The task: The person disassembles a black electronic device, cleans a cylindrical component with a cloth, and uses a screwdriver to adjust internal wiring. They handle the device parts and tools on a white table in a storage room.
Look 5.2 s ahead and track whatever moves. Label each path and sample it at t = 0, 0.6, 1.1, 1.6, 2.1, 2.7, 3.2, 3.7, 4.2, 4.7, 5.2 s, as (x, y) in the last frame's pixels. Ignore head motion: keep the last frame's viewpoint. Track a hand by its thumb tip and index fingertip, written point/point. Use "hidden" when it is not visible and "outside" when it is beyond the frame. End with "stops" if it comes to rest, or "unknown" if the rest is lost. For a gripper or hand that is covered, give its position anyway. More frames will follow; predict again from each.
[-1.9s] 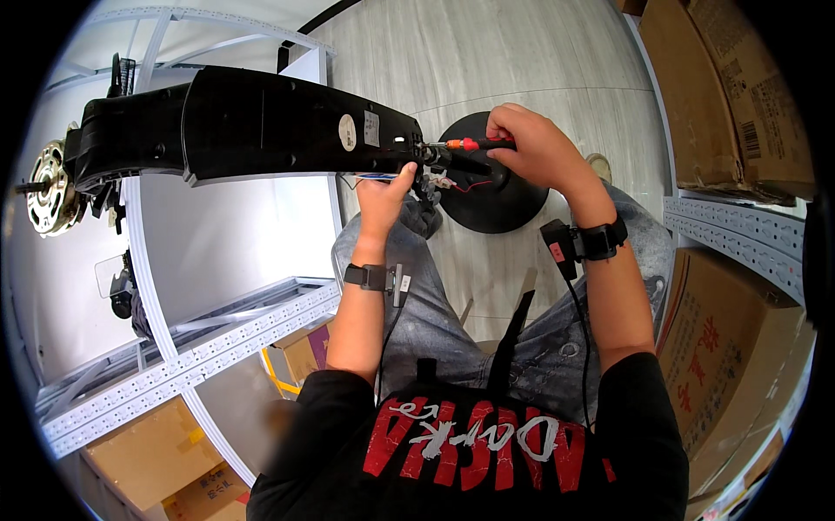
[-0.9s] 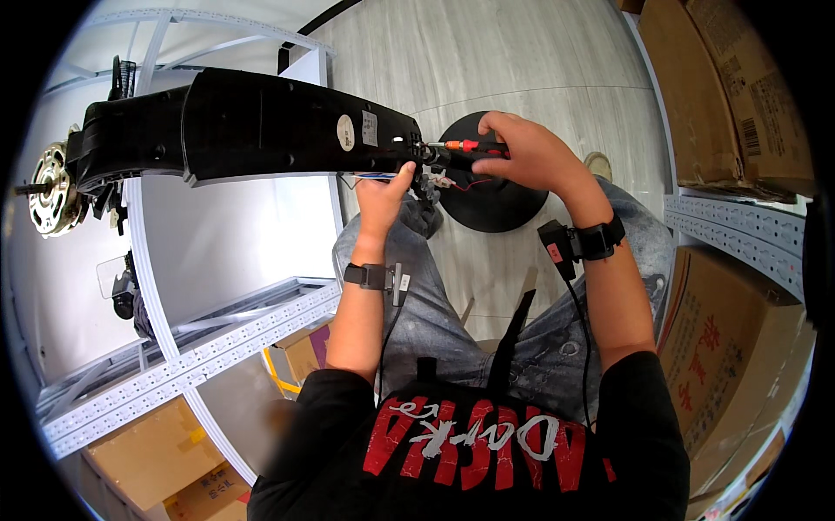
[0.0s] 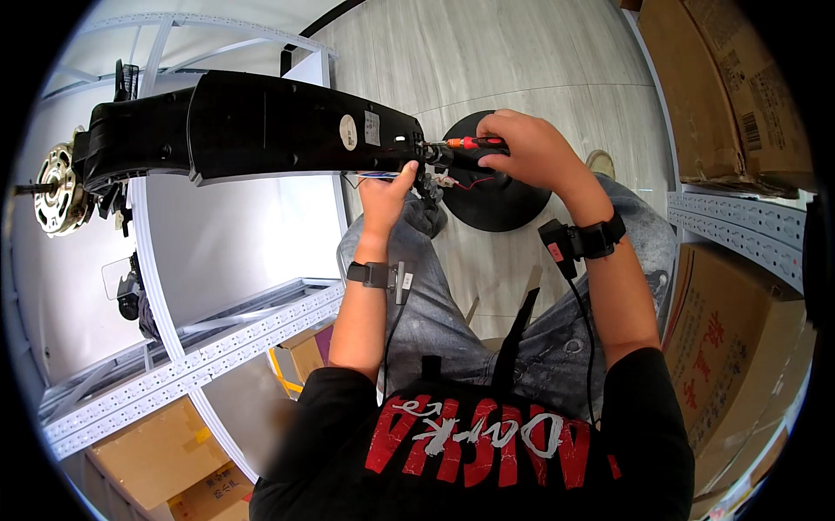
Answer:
red and black screwdriver: (468, 143) (469, 146) (467, 136) (468, 144) (469, 141) (493, 137) (488, 134) (508, 122) (499, 115) (500, 124) (553, 128)
wired push-button switch block: (429, 185) (432, 185) (431, 182) (431, 184) (428, 184) (420, 172) (424, 181) (417, 188) (384, 204) (393, 200) (384, 205)
left hand: (412, 164)/(405, 154) (415, 164)/(407, 154) (415, 163)/(407, 155) (418, 164)/(409, 159) (429, 161)/(412, 148) (390, 163)/(366, 126) (432, 177)/(430, 140) (423, 174)/(432, 161) (391, 178)/(404, 176) (397, 170)/(410, 173) (391, 176)/(406, 177)
right hand: (484, 152)/(491, 139) (481, 153)/(490, 153) (490, 143)/(488, 130) (486, 150)/(485, 146) (489, 148)/(492, 137) (515, 141)/(518, 143) (510, 139)/(511, 124) (526, 131)/(527, 113) (512, 119)/(510, 103) (510, 127)/(517, 123) (571, 143)/(589, 132)

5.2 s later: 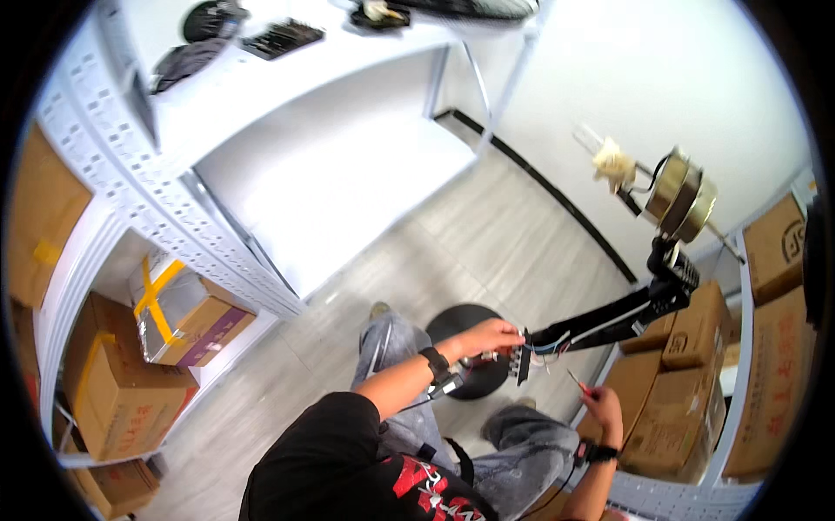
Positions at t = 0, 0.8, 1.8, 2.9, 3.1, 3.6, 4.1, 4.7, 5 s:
red and black screwdriver: (583, 387) (568, 418) (185, 114) (177, 105) stops
long black slotted cover panel: hidden outside outside (434, 2) (432, 15) outside (193, 14) (144, 44) (150, 45)
grey cloth: (185, 63) (185, 63) (185, 63) (185, 63) (185, 63) (185, 63) (185, 63) (218, 51) (211, 24)
left hand: (522, 340)/(520, 345) (516, 346)/(521, 332) (150, 236)/(163, 233) (189, 132)/(183, 119) (182, 120)/(180, 105) (221, 44)/(226, 39) (190, 4)/(195, 13) (140, 44)/(135, 58) (151, 37)/(138, 46)
right hand: (581, 397)/(588, 398) (565, 429)/(571, 428) (203, 133)/(201, 122) (452, 9)/(460, 14) (459, 34)/(463, 40) outside outside/(261, 31) (187, 100)/(181, 106) (216, 89)/(211, 97)

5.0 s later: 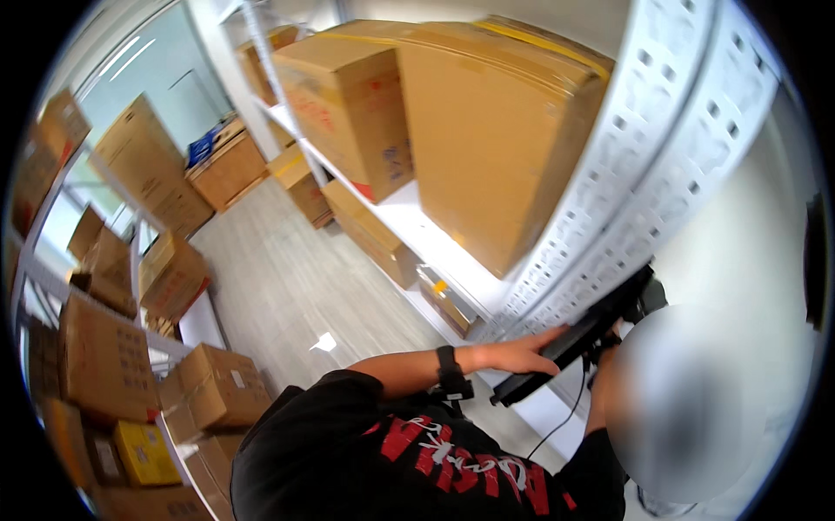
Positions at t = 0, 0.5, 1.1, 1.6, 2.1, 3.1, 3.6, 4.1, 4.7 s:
long black slotted cover panel: (574, 339) (588, 326) (575, 386) (614, 367) (605, 371) (574, 401) (568, 401) (589, 371) (567, 350)
grey cloth: (644, 296) (672, 282) (627, 349) (587, 392) (531, 431) (573, 490) (573, 441) (582, 427) (625, 322)
left hand: (554, 372)/(574, 329) (559, 362)/(574, 330) (573, 361)/(572, 387) (581, 363)/(586, 389) (583, 364)/(593, 373) (569, 391)/(569, 407) (553, 402)/(559, 413) (559, 380)/(575, 376) (530, 360)/(542, 349)
right hand: (610, 300)/(607, 293) (670, 292)/(673, 284) (630, 363)/(654, 345) (577, 400)/(598, 397) (523, 450)/(535, 439) (575, 490)/(593, 488) (565, 440)/(590, 436) (588, 414)/(595, 403) (632, 323)/(640, 303)

